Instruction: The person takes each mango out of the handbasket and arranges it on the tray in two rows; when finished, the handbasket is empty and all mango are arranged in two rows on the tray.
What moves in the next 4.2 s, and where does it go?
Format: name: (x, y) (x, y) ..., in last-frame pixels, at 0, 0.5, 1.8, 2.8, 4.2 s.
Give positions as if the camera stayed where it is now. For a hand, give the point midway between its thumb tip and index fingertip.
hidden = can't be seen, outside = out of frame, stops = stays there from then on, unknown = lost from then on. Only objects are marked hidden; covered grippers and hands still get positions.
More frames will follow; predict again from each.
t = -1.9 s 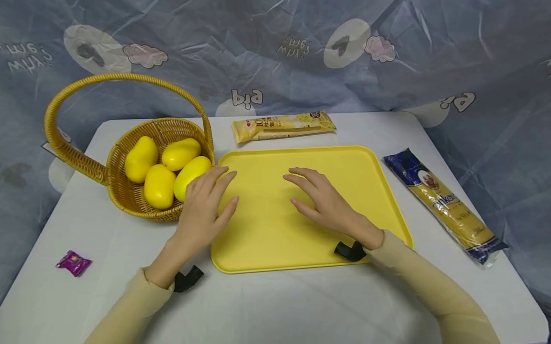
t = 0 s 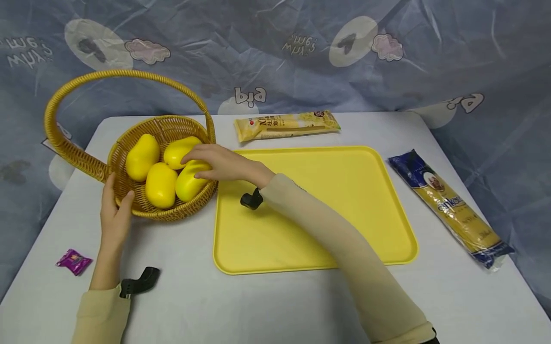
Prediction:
yellow mango: (192, 180) (190, 180) (172, 174) (240, 173) (293, 163)
right hand: (193, 171) (186, 179) (169, 174) (238, 174) (302, 156)

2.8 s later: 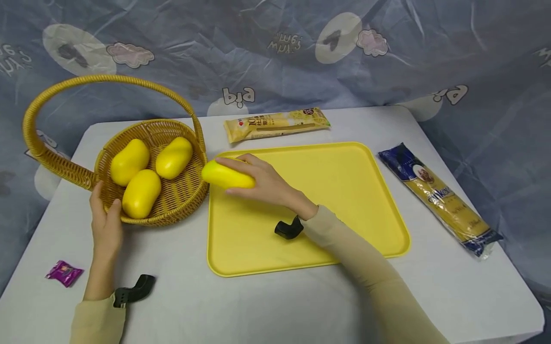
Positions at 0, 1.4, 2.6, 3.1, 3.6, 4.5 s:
yellow mango: (228, 175) (284, 161) (282, 162) stops
right hand: (228, 175) (292, 154) (286, 156) (288, 155) (292, 154) (273, 149)

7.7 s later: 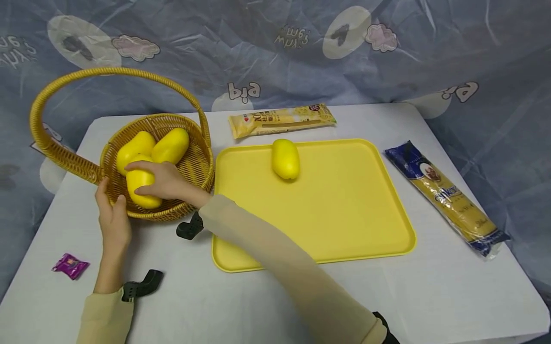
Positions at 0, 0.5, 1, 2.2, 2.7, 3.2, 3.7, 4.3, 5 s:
yellow mango: (144, 183) (159, 163) (193, 165) (314, 145) (323, 150) (318, 154) stops
right hand: (135, 180) (154, 162) (193, 165) (320, 141) (328, 141) (322, 144) (323, 143) (328, 144) (330, 144)

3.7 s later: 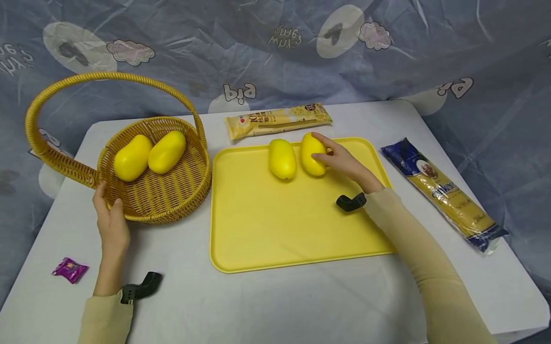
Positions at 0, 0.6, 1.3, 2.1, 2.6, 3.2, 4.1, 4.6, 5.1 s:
right hand: (319, 142) (324, 143) (326, 143) (339, 132) (312, 136) (239, 159) (177, 140) (166, 138) (162, 143)

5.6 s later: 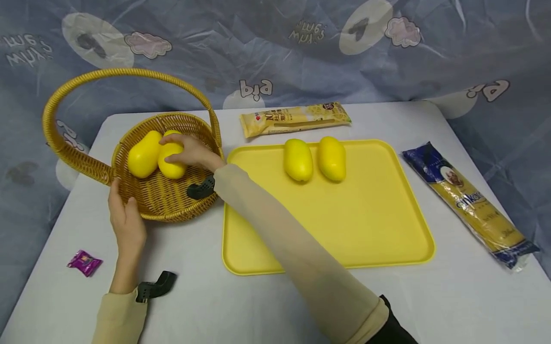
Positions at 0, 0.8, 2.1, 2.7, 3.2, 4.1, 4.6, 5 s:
yellow mango: (172, 155) (172, 157) (270, 196) (293, 209) (298, 214) (306, 215) (301, 214) (300, 214)
right hand: (167, 151) (169, 156) (274, 197) (297, 208) (300, 215) (312, 210) stops

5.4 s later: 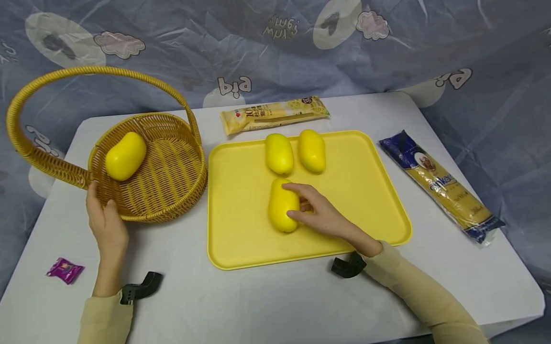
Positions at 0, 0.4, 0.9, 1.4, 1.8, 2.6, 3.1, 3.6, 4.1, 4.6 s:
right hand: (291, 201) (291, 203) (295, 203) (295, 202) (295, 201) (288, 179) (239, 168) (180, 157) (138, 148) (121, 138)

